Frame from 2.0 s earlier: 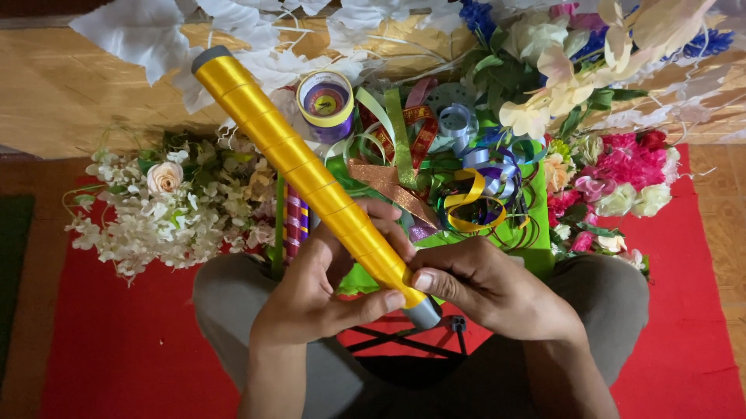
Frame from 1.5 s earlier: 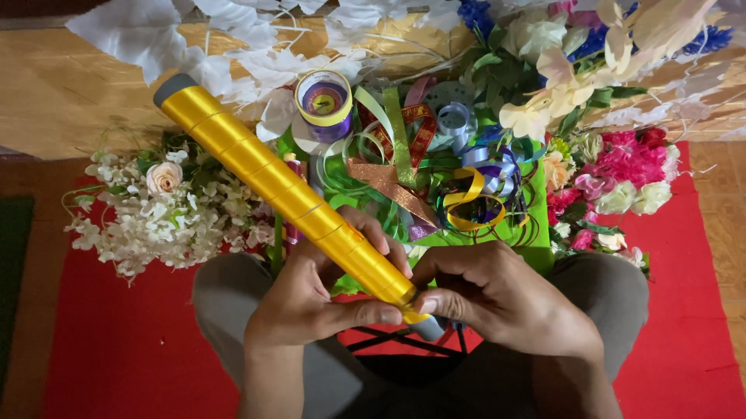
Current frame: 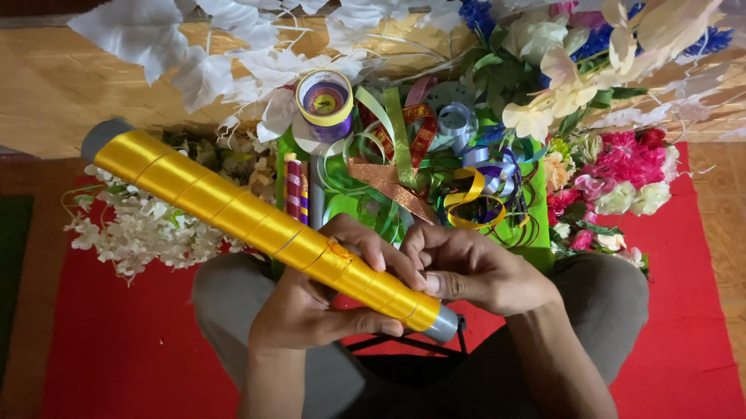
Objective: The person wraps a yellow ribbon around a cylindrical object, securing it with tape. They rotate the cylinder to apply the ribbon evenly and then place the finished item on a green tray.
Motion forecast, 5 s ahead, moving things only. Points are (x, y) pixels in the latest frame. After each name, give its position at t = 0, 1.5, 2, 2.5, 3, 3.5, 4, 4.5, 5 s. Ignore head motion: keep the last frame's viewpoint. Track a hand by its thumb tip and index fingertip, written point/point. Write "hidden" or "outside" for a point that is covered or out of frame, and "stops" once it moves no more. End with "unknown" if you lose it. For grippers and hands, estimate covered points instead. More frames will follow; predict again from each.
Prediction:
gray tube wrapped in yellow ribbon: (273, 232) (256, 183) (249, 192) (239, 211) (242, 205) (236, 215) (243, 230) (236, 240) (225, 264)
left hand: (396, 327)/(376, 271) (401, 267)/(341, 190) (412, 260)/(343, 177) (396, 281)/(347, 201) (412, 263)/(401, 224) (411, 276)/(400, 238) (423, 273)/(398, 230) (419, 281)/(400, 243) (411, 280)/(406, 247)
right hand: (421, 284)/(413, 278) (429, 227)/(423, 236) (435, 233)/(435, 234) (430, 251)/(426, 247) (433, 248)/(436, 243) (434, 252)/(433, 246) (434, 252)/(443, 241) (433, 253)/(437, 248) (433, 257)/(429, 253)

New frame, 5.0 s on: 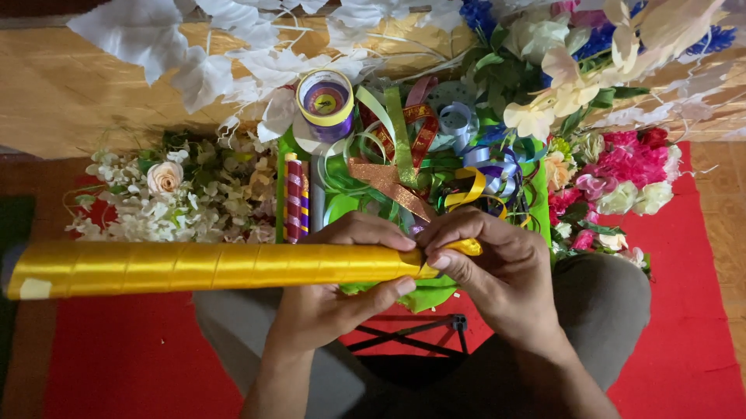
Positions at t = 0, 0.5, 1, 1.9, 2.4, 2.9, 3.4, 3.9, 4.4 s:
gray tube wrapped in yellow ribbon: (224, 265) (223, 291) (238, 295) (228, 327) (237, 315) (233, 322) (222, 325) (253, 307) (259, 222)
left hand: (411, 281)/(406, 248) (409, 283)/(401, 247) (419, 284)/(400, 250) (416, 303)/(408, 279) (412, 301)/(397, 254) (428, 296)/(421, 261) (430, 292)/(412, 262) (420, 280)/(405, 260) (424, 276)/(396, 210)
right hand: (433, 258)/(430, 253) (431, 261)/(443, 247) (431, 273)/(440, 256) (437, 280)/(431, 275) (439, 275)/(441, 263) (446, 279)/(442, 270) (439, 280)/(436, 269) (434, 275)/(440, 226) (436, 261)/(444, 245)

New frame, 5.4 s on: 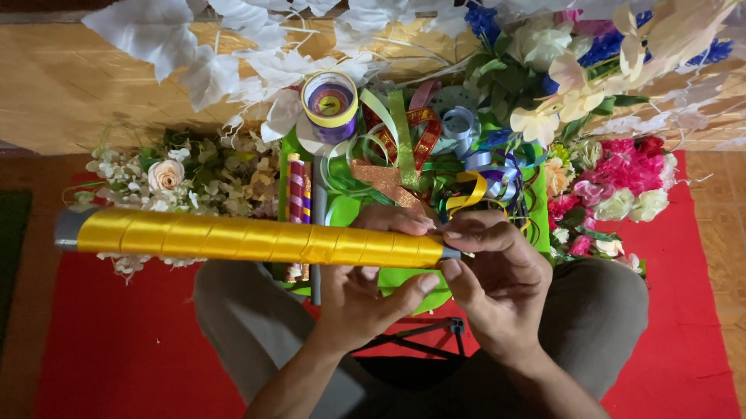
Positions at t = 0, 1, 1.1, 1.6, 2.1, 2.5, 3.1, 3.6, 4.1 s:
gray tube wrapped in yellow ribbon: (259, 240) (243, 200) (243, 199) (248, 197) (256, 193) (263, 188) (281, 190) stops
left hand: (433, 273)/(419, 232) (386, 227)/(367, 204) (386, 229)/(367, 204) (390, 228)/(374, 204) (392, 228)/(379, 205) (392, 229)/(380, 207) (419, 245)/(409, 221) stops
right hand: (447, 263)/(453, 249) (410, 266)/(424, 250) (412, 269)/(423, 252) (415, 263)/(421, 257) (431, 247)/(429, 241) (444, 257)/(442, 249) (452, 264)/(442, 254) (437, 239)/(432, 237) (435, 241)/(428, 235)

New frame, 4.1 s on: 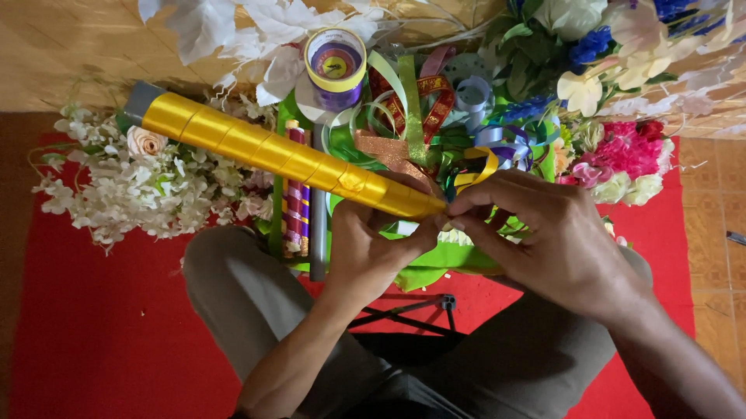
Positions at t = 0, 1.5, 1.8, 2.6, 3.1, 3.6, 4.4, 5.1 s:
gray tube wrapped in yellow ribbon: (290, 158) (301, 158) (293, 164) (268, 212) (281, 229) (293, 234) (306, 210) (318, 202)
small piece of masking tape: (449, 215) hidden hidden (463, 218) (474, 215) hidden hidden (469, 187)
left hand: (443, 220)/(438, 198) (456, 232)/(444, 200) (458, 231)/(441, 198) (455, 230)/(435, 198) (466, 236)/(449, 201) (462, 231)/(452, 199) (460, 222)/(445, 187) (462, 214)/(450, 182)
right hand: (460, 218)/(453, 211) (462, 221)/(461, 207) (475, 214)/(467, 200) (471, 231)/(460, 219) (473, 220)/(479, 238) (481, 206)/(480, 241) (476, 205)/(450, 233) (466, 199)/(441, 188)

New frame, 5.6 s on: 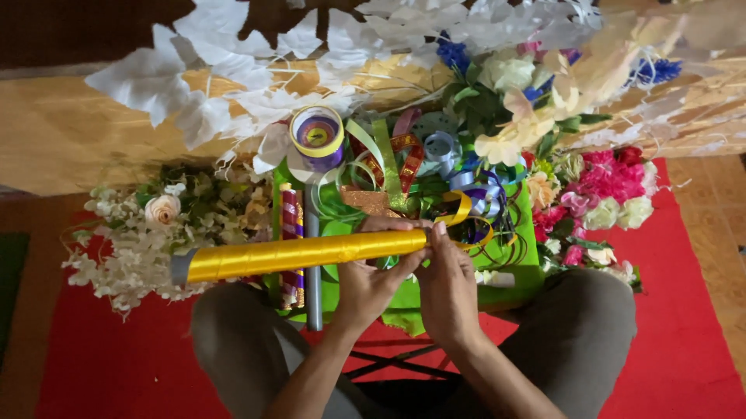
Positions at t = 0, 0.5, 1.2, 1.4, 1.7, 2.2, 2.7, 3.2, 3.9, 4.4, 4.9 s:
gray tube wrapped in yellow ribbon: (303, 253) (292, 238) (295, 250) (295, 251) (296, 250) (290, 265) (288, 278) (294, 290) (301, 268) (309, 252) (313, 241)
left hand: (425, 252)/(411, 229) (418, 254)/(395, 229) (421, 259)/(400, 233) (422, 258)/(403, 233) (428, 261)/(406, 233) (426, 264)/(404, 238) (435, 267)/(411, 242) (429, 266)/(414, 246) (430, 263)/(411, 239) (427, 255)/(410, 230) (429, 249)/(411, 224)
right hand: (440, 231)/(418, 235) (429, 235)/(412, 251) (428, 238)/(429, 261) (431, 235)/(433, 266) (457, 230)/(435, 263) (438, 237)/(434, 268) (434, 250)/(431, 266) (441, 234)/(441, 264) (441, 244)/(439, 268) (437, 237)/(421, 257) (455, 225)/(407, 220)

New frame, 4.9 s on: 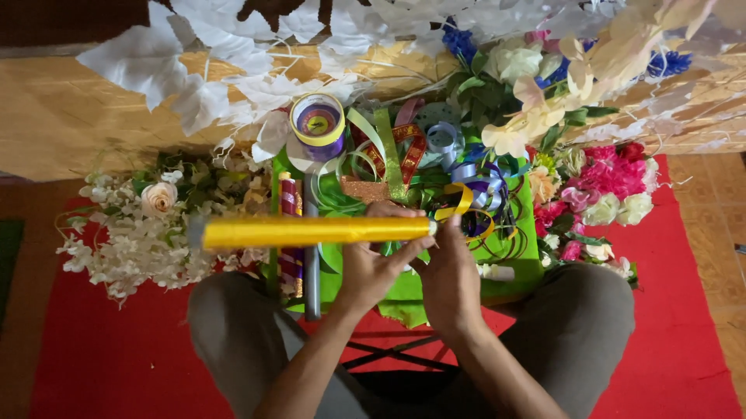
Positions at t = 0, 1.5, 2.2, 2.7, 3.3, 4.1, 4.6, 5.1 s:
gray tube wrapped in yellow ribbon: (314, 230) (292, 263) (292, 258) (295, 228) (287, 254) (287, 262) (280, 253) (273, 276)
left hand: (431, 241)/(414, 215) (431, 256)/(417, 232) (434, 260)/(416, 234) (422, 252)/(401, 224) (418, 258)/(412, 232) (432, 258)/(414, 230) (432, 264)/(410, 235) (424, 262)/(409, 237)
right hand: (458, 217)/(409, 212) (438, 228)/(429, 260) (434, 233)/(429, 266) (448, 234)/(418, 253) (457, 231)/(441, 259) (445, 225)/(428, 259) (435, 243)/(427, 272) (432, 249)/(421, 266)

